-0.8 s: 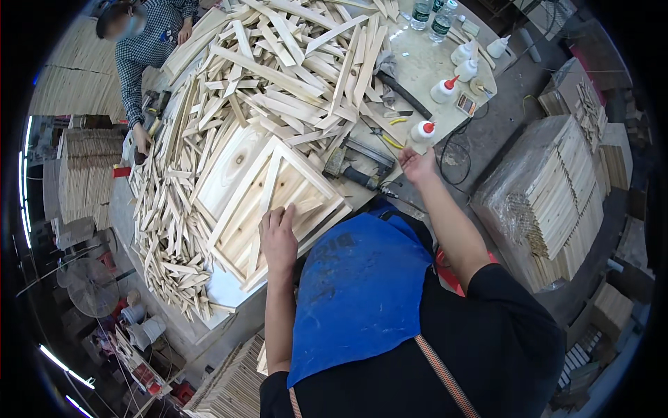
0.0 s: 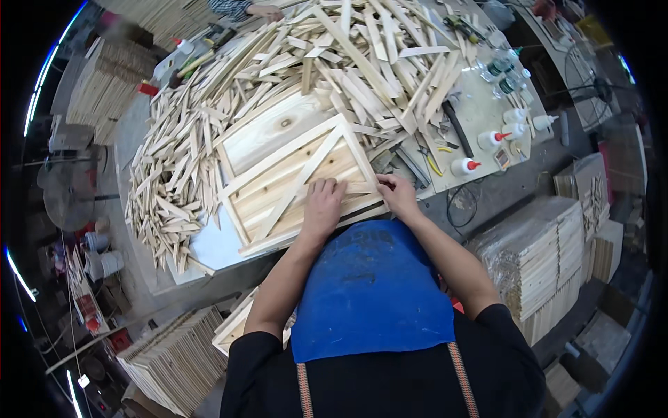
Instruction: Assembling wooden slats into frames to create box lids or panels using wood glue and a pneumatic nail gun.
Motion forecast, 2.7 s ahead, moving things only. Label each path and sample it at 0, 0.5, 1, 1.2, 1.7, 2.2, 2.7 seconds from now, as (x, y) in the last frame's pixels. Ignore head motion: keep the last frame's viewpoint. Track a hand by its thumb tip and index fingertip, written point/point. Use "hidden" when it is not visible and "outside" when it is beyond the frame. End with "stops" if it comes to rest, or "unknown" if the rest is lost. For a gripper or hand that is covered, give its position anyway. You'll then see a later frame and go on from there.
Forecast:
short wooden slat: (348, 188) (344, 189) (336, 188) stops
pneumatic nail gun: (395, 160) (395, 160) (395, 160) (395, 160) (394, 162) (393, 181) (373, 188)
left hand: (336, 197)/(345, 183) (343, 195)/(348, 183) (334, 197)/(324, 172) (299, 199)/(289, 179) (297, 198)/(292, 184) (298, 197)/(293, 182) (302, 196)/(296, 182)
right hand: (378, 187)/(376, 177) (382, 184)/(380, 175) (387, 181)/(386, 177) (403, 181)/(410, 173) (393, 184)/(407, 164) (396, 199)/(406, 195) (381, 206)/(395, 202)

